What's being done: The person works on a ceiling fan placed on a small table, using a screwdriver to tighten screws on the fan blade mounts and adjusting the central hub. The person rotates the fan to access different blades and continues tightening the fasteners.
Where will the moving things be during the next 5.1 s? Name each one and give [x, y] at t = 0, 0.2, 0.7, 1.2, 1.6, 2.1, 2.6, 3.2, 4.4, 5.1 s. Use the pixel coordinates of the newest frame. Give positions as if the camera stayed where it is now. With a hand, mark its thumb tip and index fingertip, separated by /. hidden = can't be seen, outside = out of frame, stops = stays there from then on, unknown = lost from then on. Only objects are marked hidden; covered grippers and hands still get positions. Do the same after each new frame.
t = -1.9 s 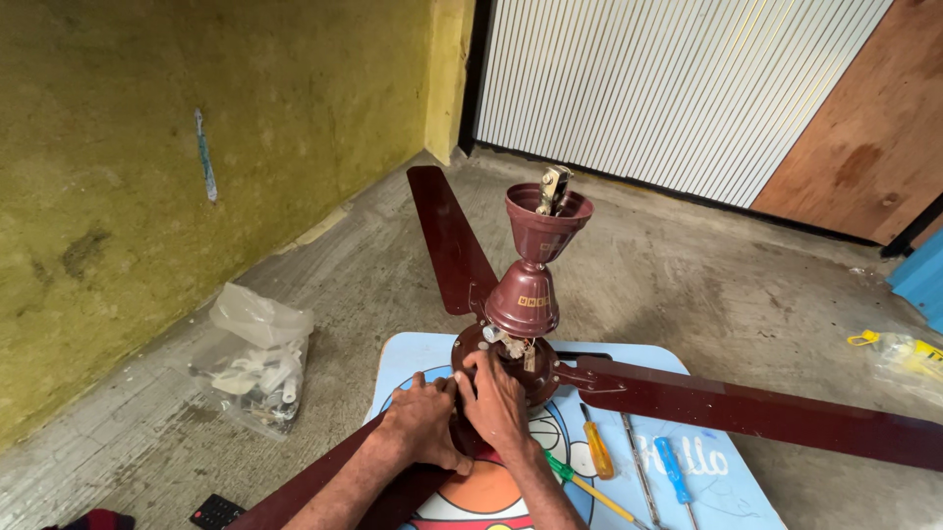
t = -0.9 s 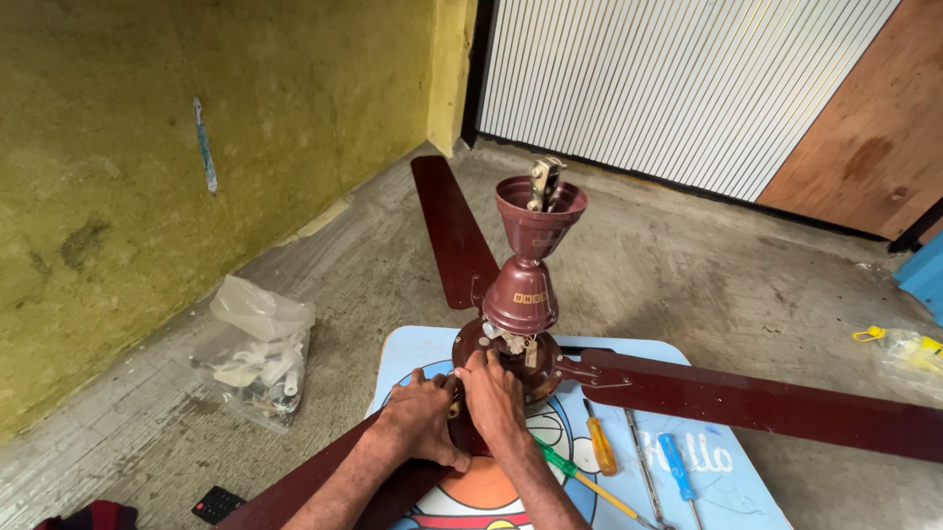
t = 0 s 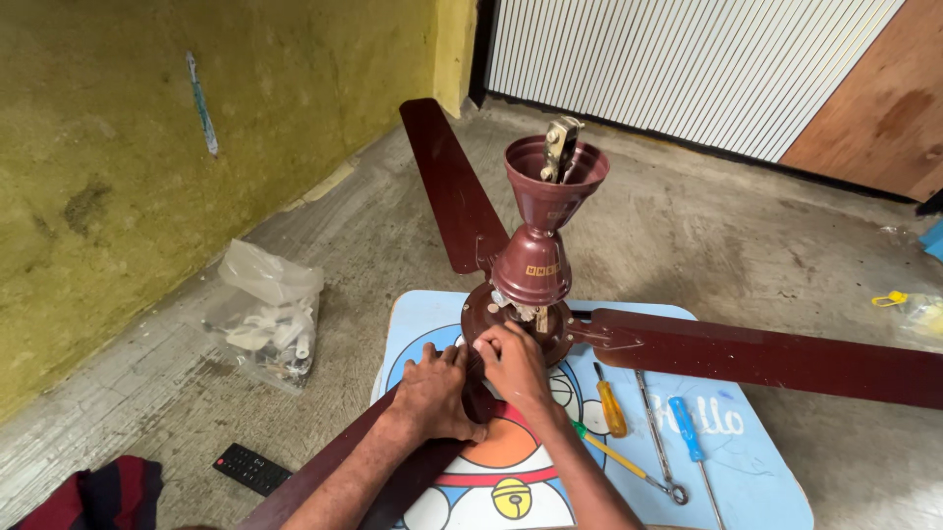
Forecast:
green-handled screwdriver with yellow shaft: [609, 452] [609, 452] [526, 386] [446, 331] [446, 324] [460, 306] [455, 303] [459, 291] [416, 284] [424, 303]
left hand: [475, 445]/[457, 350] [479, 442]/[458, 346] [482, 369]/[487, 355] [485, 374]/[489, 356] [485, 374]/[483, 362] [488, 371]/[486, 355] [483, 369]/[481, 354] [488, 368]/[484, 355] [492, 375]/[489, 361] [490, 375]/[487, 361]
right hand: [479, 343]/[484, 341] [531, 387]/[525, 379] [550, 399]/[532, 346] [523, 300]/[534, 256] [515, 299]/[517, 257] [501, 297]/[507, 256] [495, 284]/[505, 247] [488, 275]/[497, 238] [494, 274]/[477, 258] [465, 286]/[495, 324]

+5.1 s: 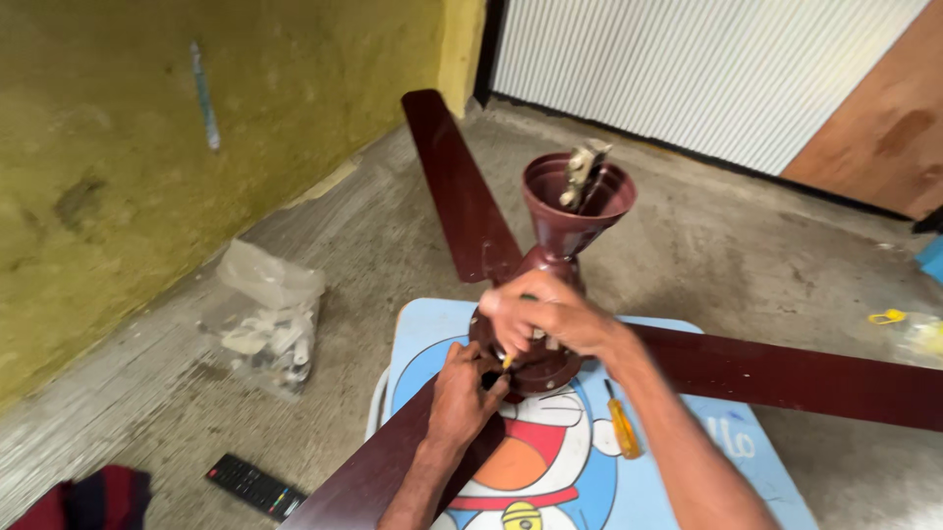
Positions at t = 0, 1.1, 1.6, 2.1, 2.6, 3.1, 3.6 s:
green-handled screwdriver with yellow shaft: [514, 344] [533, 324] [541, 344] [518, 334] [504, 324] [505, 324] hidden
right hand: [491, 296]/[520, 335] [532, 250]/[546, 290] [575, 266]/[575, 311] [536, 250]/[539, 298] [501, 242]/[514, 283] [510, 233]/[505, 278] [517, 241]/[501, 278]

